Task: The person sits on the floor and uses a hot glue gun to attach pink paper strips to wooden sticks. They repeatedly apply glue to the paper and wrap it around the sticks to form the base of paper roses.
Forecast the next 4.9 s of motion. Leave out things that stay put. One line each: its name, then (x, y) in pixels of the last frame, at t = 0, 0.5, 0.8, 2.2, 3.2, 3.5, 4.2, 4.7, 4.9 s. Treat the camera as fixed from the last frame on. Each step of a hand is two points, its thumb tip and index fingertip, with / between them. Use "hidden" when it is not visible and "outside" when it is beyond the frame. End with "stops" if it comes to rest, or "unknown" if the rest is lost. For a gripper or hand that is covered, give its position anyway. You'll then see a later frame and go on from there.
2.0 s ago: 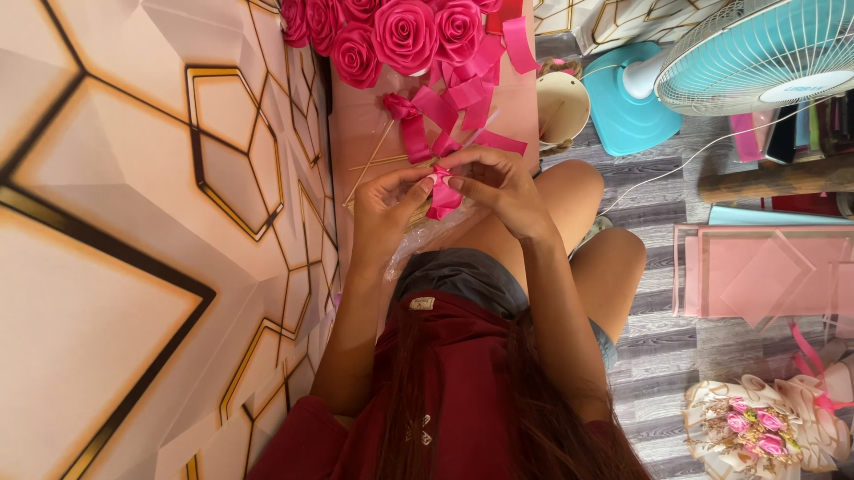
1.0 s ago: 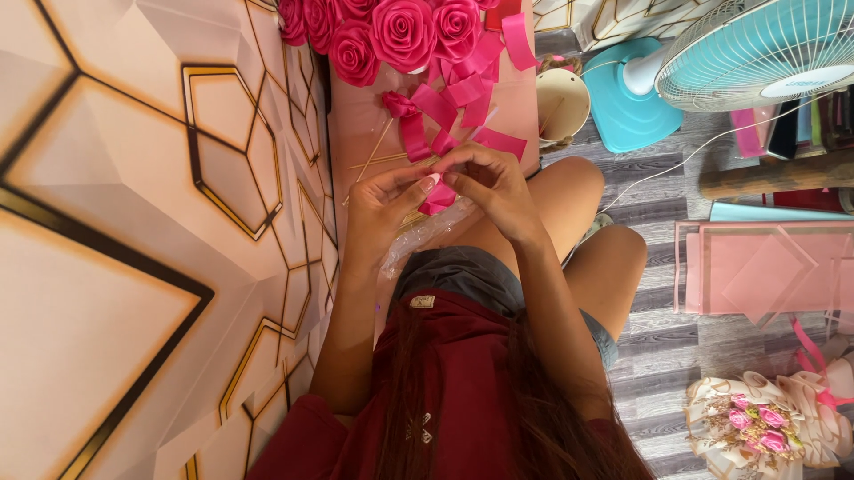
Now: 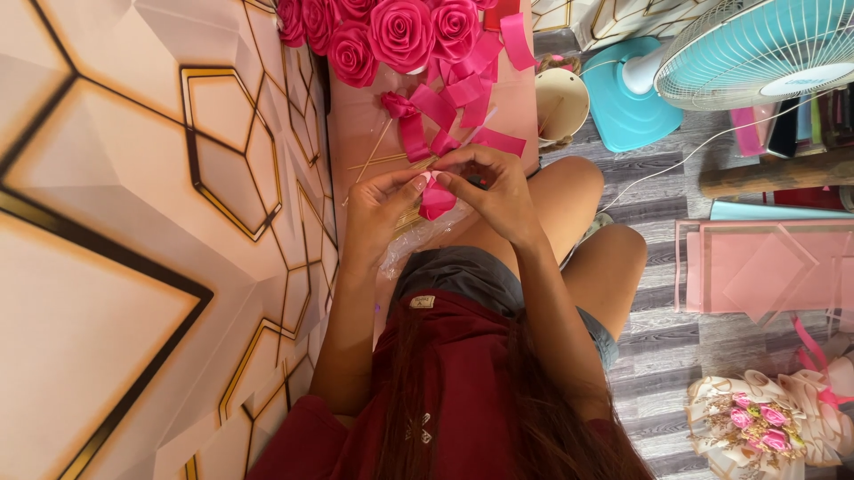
folded pink ribbon petal: (436, 197) (436, 196) (436, 194) (435, 178) (443, 199) (435, 197) (541, 143) (565, 91) (546, 116)
left hand: (427, 179)/(427, 169) (435, 183)/(429, 167) (434, 177)/(425, 155) (422, 167)/(430, 164) (446, 185)/(445, 179) (437, 182)/(435, 179) (383, 190)/(382, 194) (364, 193)/(368, 211) (363, 193)/(366, 213)
right hand: (434, 179)/(433, 163) (433, 179)/(434, 163) (433, 178)/(435, 161) (445, 172)/(450, 154) (449, 182)/(450, 173) (437, 204)/(435, 191) (534, 149)/(538, 154) (570, 108)/(585, 107) (590, 105)/(585, 105)

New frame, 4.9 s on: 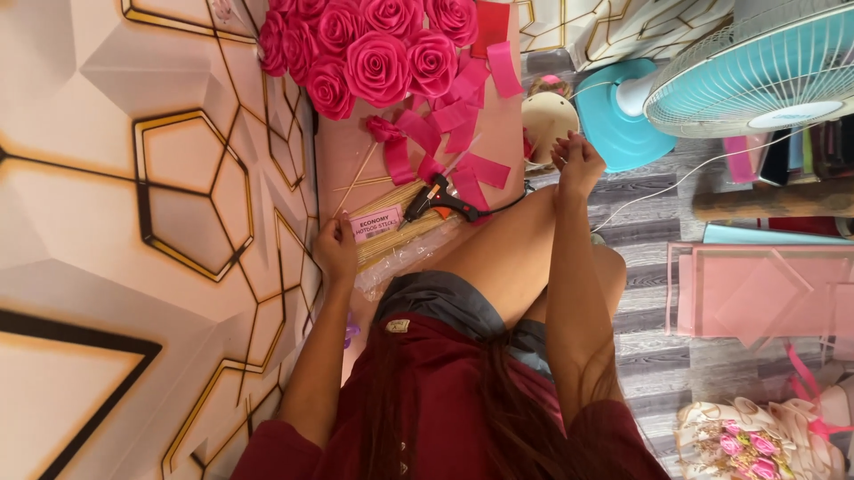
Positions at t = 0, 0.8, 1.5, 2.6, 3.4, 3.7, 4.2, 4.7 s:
pink ribbon strip: (398, 160) (399, 154) (371, 168) (392, 195) (402, 205) stops
black hot glue gun: (432, 196) (432, 196) (432, 196) (510, 163) (495, 161) (494, 165) stops
left hand: (345, 216)/(348, 235) (415, 161)/(390, 157) (375, 168)/(370, 164) (399, 200)/(397, 208) (414, 213)/(408, 219) stops
right hand: (574, 134)/(570, 133) (553, 205)/(589, 193) (508, 217)/(514, 213) (497, 178)/(517, 165) (496, 169)/(531, 147) (496, 171)/(530, 148) (498, 171)/(530, 149) (492, 176)/(527, 154)

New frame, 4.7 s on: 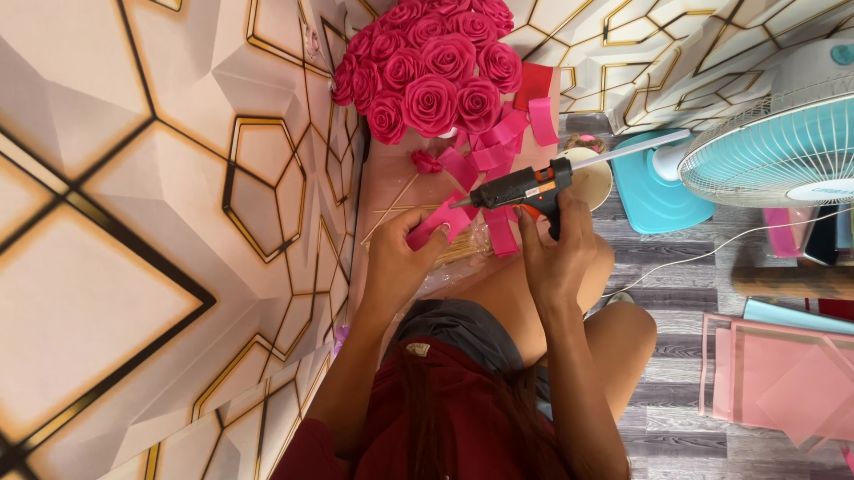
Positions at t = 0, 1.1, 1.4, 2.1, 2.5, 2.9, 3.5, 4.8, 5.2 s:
pink ribbon strip: (442, 221) (430, 226) (460, 247) (480, 213) (449, 217) (433, 218) (430, 230) (435, 217) (440, 221)
black hot glue gun: (526, 187) (484, 265) (484, 265) (484, 265) hidden hidden hidden hidden hidden
left hand: (452, 227)/(447, 234) (437, 231)/(432, 244) (468, 260)/(466, 262) (497, 242)/(492, 244) (480, 231)/(475, 222) (467, 231)/(471, 228) (454, 237)/(467, 242) (456, 233)/(460, 231) (463, 237)/(466, 237)
right hand: (522, 207)/(557, 189) (504, 212)/(476, 202) (480, 256)/(483, 235) (523, 239)/(526, 229) (488, 230)/(500, 212) (484, 228)/(484, 219) (482, 240)/(478, 226) (472, 240)/(478, 233) (472, 239)/(476, 235)

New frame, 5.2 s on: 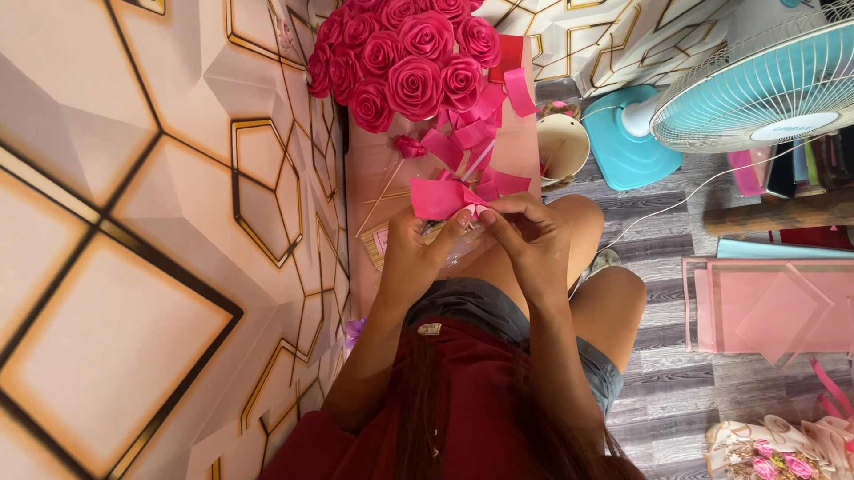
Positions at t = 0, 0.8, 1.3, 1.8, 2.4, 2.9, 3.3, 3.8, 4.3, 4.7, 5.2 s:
pink ribbon strip: (446, 199) (444, 199) (441, 200) (436, 200) (395, 185) (388, 180) (390, 184) stops
black hot glue gun: hidden hidden hidden hidden (451, 205) (451, 203) (499, 172) (486, 166) stops
left hand: (474, 210)/(476, 211) (469, 212)/(466, 208) (469, 214)/(464, 212) (466, 215)/(461, 214) (412, 195)/(417, 197) (400, 186)/(409, 190) (399, 184)/(409, 194) (407, 186)/(414, 195) stops
right hand: (478, 212)/(482, 208) (476, 215)/(478, 210) (474, 215)/(476, 210) (470, 210)/(473, 209) (461, 225)/(485, 198) (455, 222)/(473, 200) (490, 193)/(524, 177) (485, 184)/(515, 170) (487, 187)/(518, 169) stops

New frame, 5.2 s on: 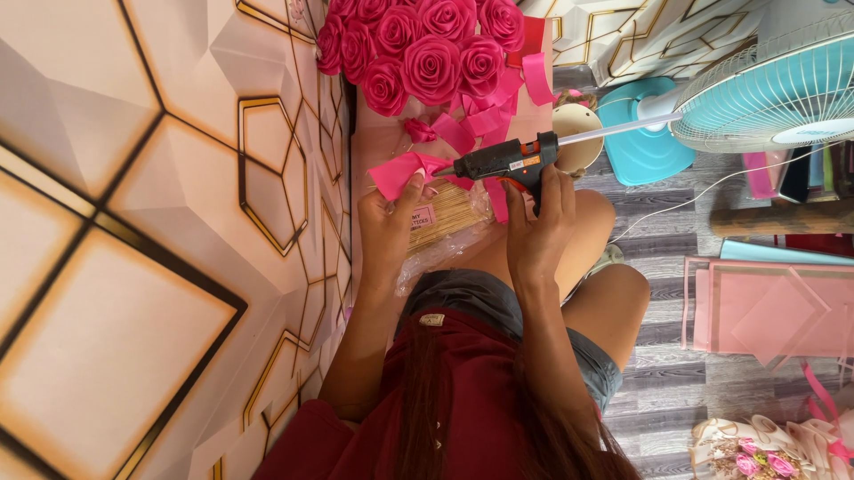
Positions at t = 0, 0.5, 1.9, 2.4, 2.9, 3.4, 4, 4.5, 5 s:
pink ribbon strip: (407, 171) (406, 171) (445, 180) (453, 200) (459, 205) (460, 212) (455, 218) stops
black hot glue gun: (510, 160) (513, 162) (488, 199) stops
left hand: (425, 176)/(432, 185) (422, 175)/(429, 184) (462, 200)/(462, 198) (467, 201)/(466, 192) (478, 204)/(473, 192) (466, 196)/(468, 197) (464, 195)/(467, 198) (463, 195)/(470, 195) (470, 208)/(467, 200)
right hand: (507, 180)/(542, 162) (513, 180)/(547, 166) (482, 167)/(482, 167) (482, 182)/(474, 179) (482, 192)/(475, 186) (477, 196)/(473, 183) (472, 200)/(469, 185) (478, 202)/(469, 189) (476, 203)/(467, 192)

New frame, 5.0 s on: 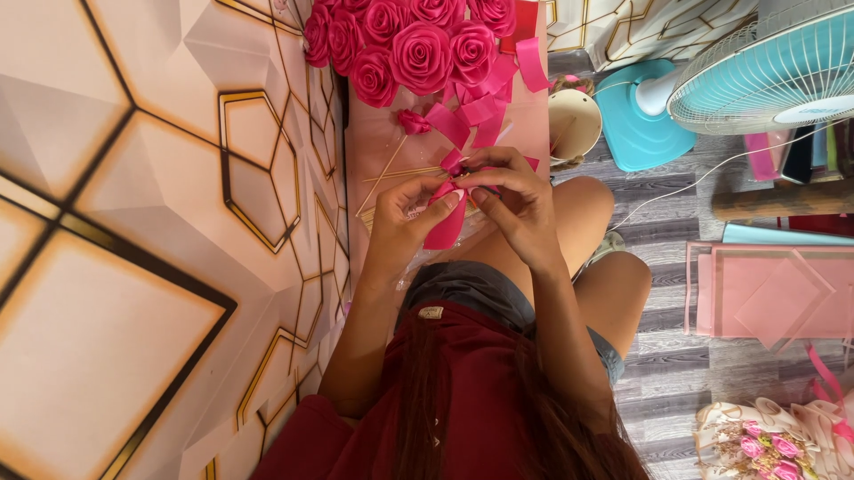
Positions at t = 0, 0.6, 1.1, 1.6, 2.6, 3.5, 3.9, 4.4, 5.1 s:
pink ribbon strip: (448, 213) (449, 211) (450, 211) (446, 208) (439, 209) (397, 152) (380, 148) (431, 166) (437, 167)
black hot glue gun: (468, 187) (468, 187) (468, 187) (468, 187) (468, 187) (462, 183) (473, 164) (494, 126) (493, 115)
left hand: (462, 197)/(459, 189) (462, 199)/(457, 191) (467, 204)/(462, 193) (462, 202)/(458, 194) (464, 206)/(458, 199) (390, 160)/(385, 153) (361, 160)/(361, 151) (410, 167)/(405, 153) (416, 169)/(413, 156)
right hand: (468, 191)/(459, 181) (479, 185)/(462, 171) (465, 186)/(465, 183) (468, 186)/(466, 185) (457, 192)/(461, 185) (467, 207)/(487, 182) (472, 186)/(495, 167) (490, 153)/(521, 137) (495, 142)/(530, 120)

